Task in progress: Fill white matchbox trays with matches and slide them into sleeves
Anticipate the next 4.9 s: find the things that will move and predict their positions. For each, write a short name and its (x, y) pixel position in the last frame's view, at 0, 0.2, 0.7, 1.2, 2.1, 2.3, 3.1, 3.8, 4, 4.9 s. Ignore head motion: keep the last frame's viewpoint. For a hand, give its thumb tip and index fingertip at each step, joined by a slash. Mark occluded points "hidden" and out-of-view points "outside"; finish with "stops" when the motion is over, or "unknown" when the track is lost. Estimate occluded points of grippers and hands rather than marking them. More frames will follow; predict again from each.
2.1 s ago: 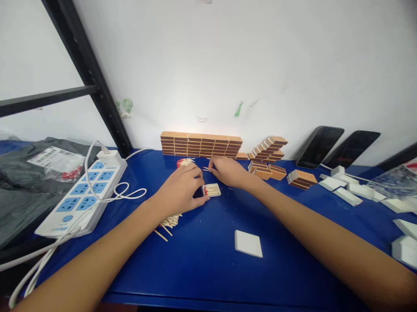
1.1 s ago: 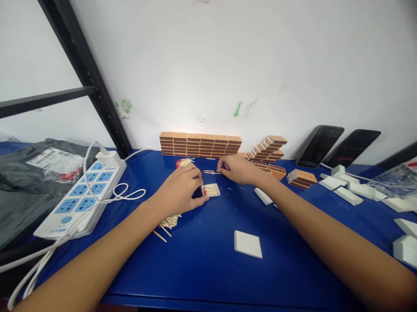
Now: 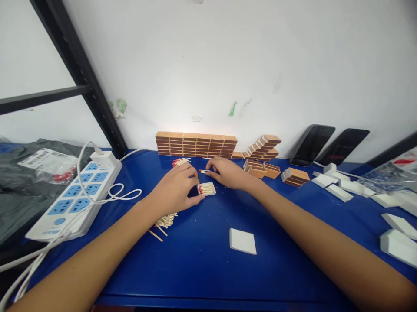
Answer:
white matchbox tray with matches: (207, 189) (206, 189) (205, 185) (207, 185) (212, 193) (209, 188) (204, 181) stops
small bunch of red-tipped matches: (205, 172) (205, 173) (210, 171) (212, 181) hidden hidden hidden hidden hidden hidden
small bunch of red-tipped matches: (159, 233) (159, 233) (159, 233) (159, 233) (159, 233) (159, 233) (154, 234) (156, 239) (171, 245) (160, 256)
left hand: (203, 195)/(198, 188) (203, 195)/(197, 188) (203, 192)/(196, 186) (204, 192)/(198, 185) (208, 200)/(202, 192) (206, 196)/(201, 188) (201, 187)/(195, 179) stops
right hand: (207, 172)/(208, 171) (208, 172)/(209, 173) (216, 170)/(217, 174) (219, 179)/(219, 182) (208, 162)/(208, 159) (209, 163)/(209, 164) (164, 234)/(164, 233) (169, 237)/(170, 238) (188, 242)/(189, 244) (178, 251)/(177, 254)

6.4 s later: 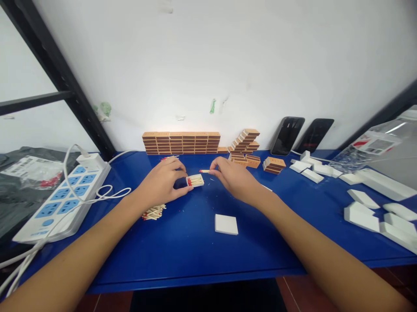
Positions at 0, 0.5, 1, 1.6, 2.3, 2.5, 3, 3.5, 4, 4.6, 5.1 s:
white matchbox tray with matches: (195, 180) (199, 183) (191, 173) (189, 171) (189, 172) (188, 172) (189, 172) (189, 172) (189, 172) (189, 174) (194, 179)
small bunch of red-tipped matches: (205, 172) (200, 179) hidden hidden hidden hidden hidden hidden hidden hidden hidden
small bunch of red-tipped matches: hidden hidden hidden (146, 223) (147, 225) (148, 225) (147, 225) (147, 226) (147, 229) (187, 171) (199, 169)
left hand: (192, 187)/(188, 181) (195, 189)/(193, 181) (188, 181)/(184, 174) (186, 178)/(181, 172) (186, 179)/(181, 173) (186, 179)/(181, 174) (186, 179)/(181, 173) (187, 180)/(180, 173) (186, 180)/(181, 173) (186, 181)/(182, 174) (191, 186)/(187, 178)
right hand: (212, 171)/(212, 172) (206, 178)/(206, 179) (187, 195)/(189, 196) (149, 221)/(156, 219) (151, 223)/(156, 220) (150, 223)/(155, 221) (150, 224)/(153, 220) (150, 222)/(155, 222) (150, 226)/(158, 223) (191, 170)/(193, 174) (204, 167)/(204, 170)

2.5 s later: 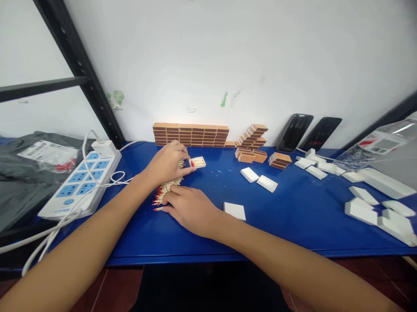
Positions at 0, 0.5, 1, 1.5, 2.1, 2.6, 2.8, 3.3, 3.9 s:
white matchbox tray with matches: (197, 162) (198, 162) (198, 162) (198, 162) (198, 165) (203, 169) stops
small bunch of red-tipped matches: (160, 209) (159, 209) (159, 210) (159, 212) (198, 160) (208, 159) (208, 162) stops
left hand: (195, 169)/(190, 164) (195, 169)/(190, 164) (196, 169)/(189, 163) (195, 169)/(190, 163) (195, 170)/(191, 165) (200, 176)/(196, 169) stops
right hand: (162, 207)/(166, 206) (162, 208)/(164, 205) (163, 206)/(166, 207) (162, 210)/(168, 208) (202, 159)/(204, 163) (213, 158)/(213, 161) (213, 160)/(212, 163) stops

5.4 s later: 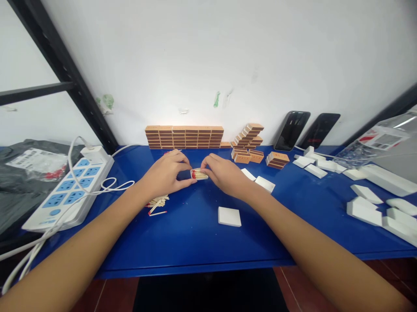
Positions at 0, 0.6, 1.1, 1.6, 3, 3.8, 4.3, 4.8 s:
white matchbox tray with matches: (199, 174) (195, 169) stops
right hand: (203, 169)/(202, 171) (164, 212)/(164, 208) (157, 215)/(161, 215) (161, 220)/(164, 217) (163, 219)/(149, 230) (167, 219)/(155, 225) (154, 235)/(150, 224) (154, 227)/(155, 218)

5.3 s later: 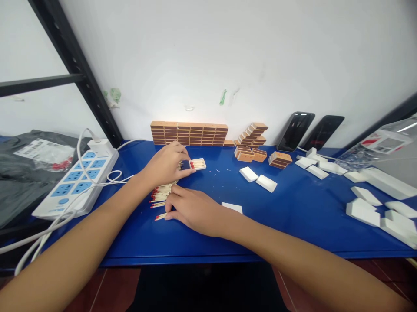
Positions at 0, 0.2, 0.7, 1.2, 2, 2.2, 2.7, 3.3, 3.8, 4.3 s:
white matchbox tray with matches: (197, 164) (198, 164) (196, 164) (198, 163) (194, 160) (195, 160) (191, 156) (198, 163) (200, 171) (200, 174)
small bunch of red-tipped matches: (161, 217) (161, 218) (193, 174) (207, 185) (205, 185) (205, 185) (197, 171) (199, 163) hidden hidden
left hand: (195, 170)/(190, 166) (195, 170)/(191, 166) (193, 170)/(190, 165) (196, 170)/(190, 163) (193, 166)/(187, 162) (194, 167)/(187, 162) (190, 161)/(184, 156) (196, 170)/(191, 163) (200, 175)/(196, 169) (197, 179)/(193, 174)
right hand: (162, 218)/(168, 213) (164, 216)/(171, 212) (197, 172)/(197, 174) (224, 157)/(225, 161) (209, 181)/(210, 185) (206, 185)/(211, 188) (197, 173)/(197, 171) (205, 161)/(207, 164) (206, 170)/(208, 171) (204, 172)/(207, 175)

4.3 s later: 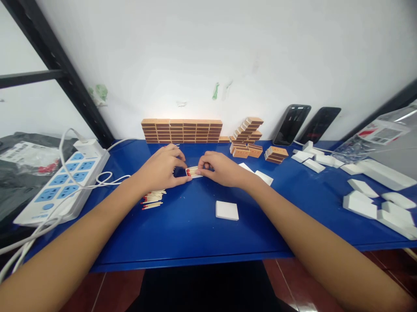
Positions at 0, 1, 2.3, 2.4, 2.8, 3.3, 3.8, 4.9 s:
small bunch of red-tipped matches: hidden hidden hidden hidden hidden hidden (148, 205) (153, 213)
right hand: (198, 171)/(201, 173) (189, 175)/(188, 178) (198, 167)/(198, 169) (198, 169)/(198, 171) (197, 170)/(197, 174) (159, 208)/(160, 206) (155, 210)/(157, 209) (157, 208)/(162, 210)

